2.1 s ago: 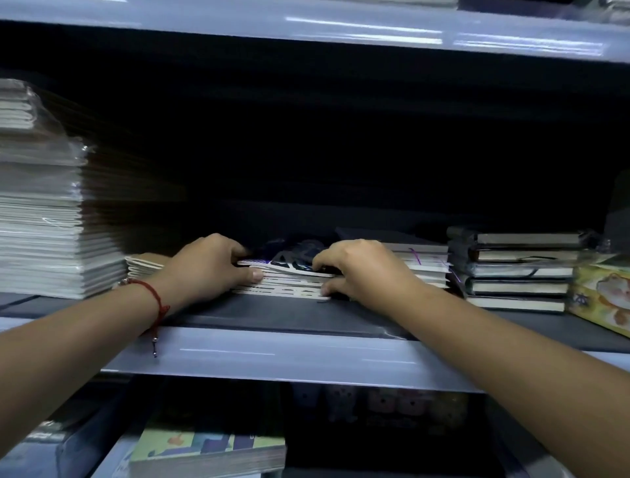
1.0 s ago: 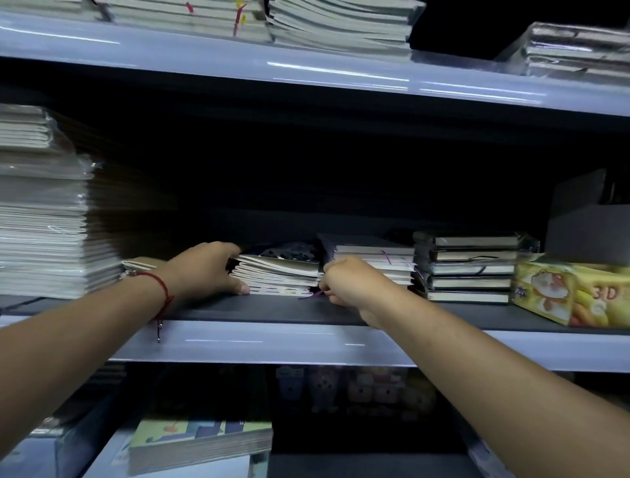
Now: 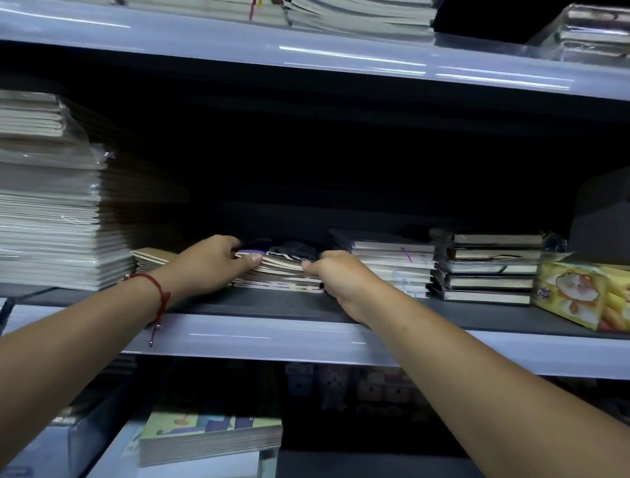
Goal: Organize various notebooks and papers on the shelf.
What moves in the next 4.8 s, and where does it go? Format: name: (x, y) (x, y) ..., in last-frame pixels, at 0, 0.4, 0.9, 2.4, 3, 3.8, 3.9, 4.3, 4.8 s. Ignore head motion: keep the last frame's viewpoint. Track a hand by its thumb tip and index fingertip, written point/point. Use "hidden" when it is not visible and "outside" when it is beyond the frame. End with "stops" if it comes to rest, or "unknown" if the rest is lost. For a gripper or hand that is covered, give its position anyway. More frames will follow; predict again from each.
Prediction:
left hand: (263, 253)/(248, 257) (263, 273)/(259, 252) (256, 271)/(257, 260) (269, 271)/(257, 252) (266, 266)/(258, 260) outside outside outside outside
right hand: (299, 268)/(313, 271) (313, 283)/(307, 262) (311, 274)/(304, 263) (325, 269)/(325, 280) (342, 268)/(327, 276) (3, 196)/(38, 172) outside outside outside

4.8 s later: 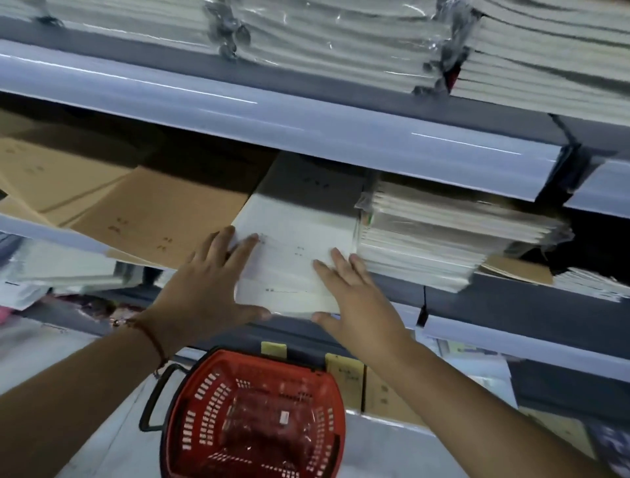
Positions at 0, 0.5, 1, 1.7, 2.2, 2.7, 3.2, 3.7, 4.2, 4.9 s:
stack of white notebooks: (295, 241) (295, 245) (299, 230) (299, 231) (299, 222) (301, 226) (294, 227) (294, 228) (291, 228) (299, 250)
stack of brown notebooks: (167, 209) (167, 209) (167, 209) (167, 209) (167, 209) (167, 209) (167, 209) (167, 209) (167, 209) (195, 219)
left hand: (273, 313)/(252, 228) (258, 304)/(254, 233) (261, 271)/(265, 219) (271, 257)/(282, 219) (276, 241)/(284, 209) (276, 233)/(276, 195) (269, 227)/(265, 213) (266, 232)/(263, 183) (240, 262)/(233, 187) (218, 264)/(222, 226)
right hand: (313, 310)/(314, 255) (312, 307)/(315, 255) (312, 282)/(318, 244) (313, 266)/(313, 232) (312, 244)/(320, 219) (322, 243)/(328, 230) (318, 236)/(331, 232) (324, 237)/(334, 229) (325, 247)/(331, 215) (263, 248)/(249, 223)

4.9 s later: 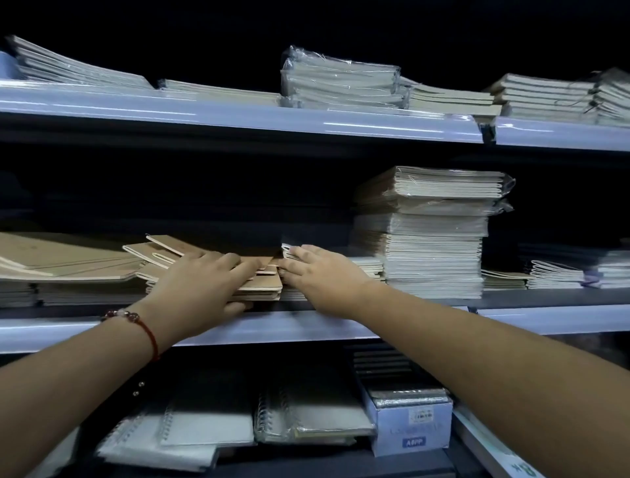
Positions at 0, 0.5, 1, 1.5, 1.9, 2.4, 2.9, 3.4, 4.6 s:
stack of brown notebooks: (222, 271) (222, 273) (212, 272) (220, 276) (222, 274) (231, 275) stops
left hand: (251, 309)/(259, 261) (228, 287)/(221, 238) (194, 288)/(178, 238) (202, 282)/(186, 237) (229, 289)/(226, 244) (224, 284)/(211, 234) (215, 246)/(174, 215) (196, 245)/(170, 231) (205, 254)/(189, 238)
right hand: (300, 280)/(280, 265) (278, 287)/(273, 255) (236, 297)/(249, 256) (244, 304)/(254, 255) (214, 313)/(232, 252) (253, 277)/(250, 244) (260, 266)/(266, 235) (255, 288)/(265, 258) (266, 263)/(263, 257)

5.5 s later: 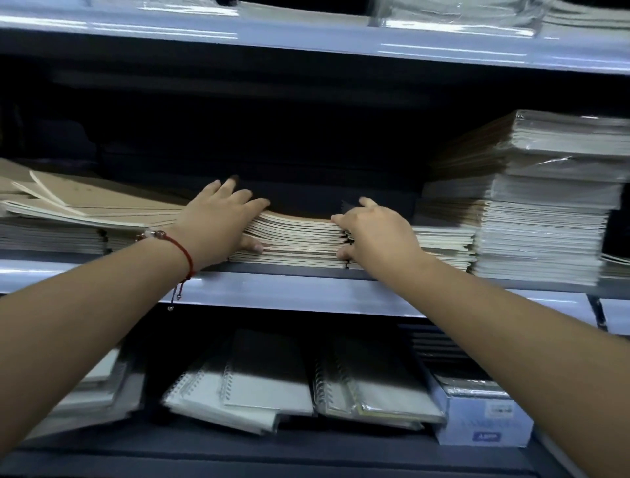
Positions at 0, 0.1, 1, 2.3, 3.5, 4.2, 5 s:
stack of brown notebooks: (297, 239) (295, 239) (286, 236) (142, 223) stops
stack of tan notebooks: (103, 209) (103, 209) (103, 209) (37, 196) (58, 208) (85, 217) (122, 221)
left hand: (266, 247)/(266, 196) (267, 247)/(265, 200) (245, 216)/(237, 177) (56, 229)/(94, 203) (79, 225)/(84, 165) (105, 212)/(109, 184) (126, 211)/(129, 186)
right hand: (338, 252)/(335, 217) (338, 249)/(338, 220) (345, 242)/(336, 213) (99, 231)/(91, 180) (172, 228)/(175, 207) (152, 220)/(193, 207) (180, 217)/(202, 202)

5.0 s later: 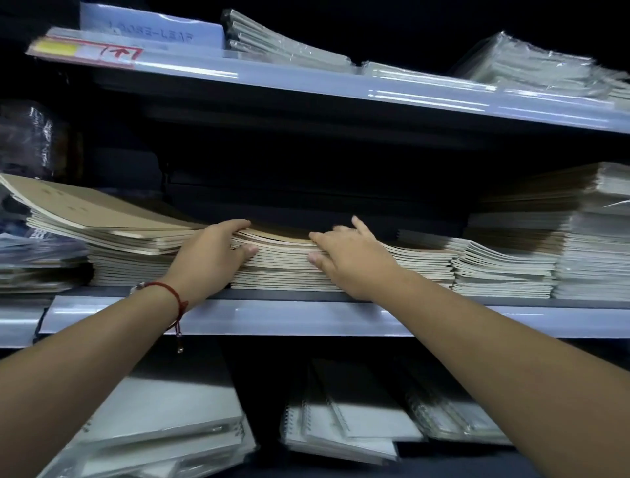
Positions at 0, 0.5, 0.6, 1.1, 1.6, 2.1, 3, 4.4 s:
stack of tan notebooks: (285, 256) (290, 260) (291, 259) (300, 261) (287, 261) (288, 262) (292, 260) (242, 252)
stack of tan notebooks: (113, 225) (113, 225) (113, 225) (113, 225) (113, 225) (113, 225) (113, 225) (153, 243)
left hand: (256, 244)/(248, 219) (256, 235)/(235, 211) (258, 214)/(233, 199) (278, 223)/(264, 217) (261, 259)/(265, 225) (258, 277)/(256, 218) (283, 235)/(265, 228) (110, 170)/(71, 168)
right hand: (311, 250)/(314, 234) (329, 244)/(322, 233) (325, 244)/(319, 233) (321, 256)/(317, 225) (316, 256)/(326, 239) (322, 278)/(326, 234) (297, 276)/(306, 232) (202, 243)/(186, 228)

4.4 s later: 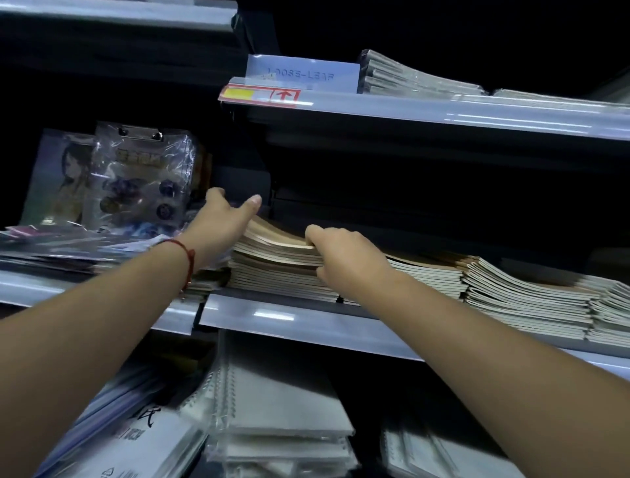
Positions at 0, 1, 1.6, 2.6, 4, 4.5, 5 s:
stack of tan notebooks: (281, 256) (283, 260) (290, 262) (298, 264) (289, 265) stops
stack of translucent spiral notebooks: (281, 404) (281, 404) (281, 404) (281, 404) (267, 393) (264, 385) (275, 385)
left hand: (259, 193)/(223, 188) (286, 260)/(274, 226) (234, 205)/(237, 224) (280, 262)/(265, 218) (262, 463)/(252, 393) (250, 427)/(223, 370) (249, 420)/(222, 378)
right hand: (328, 260)/(316, 246) (278, 277)/(296, 227) (323, 257)/(315, 240) (337, 287)/(339, 227) outside/(310, 411) (311, 439)/(346, 390) (322, 422)/(341, 401)

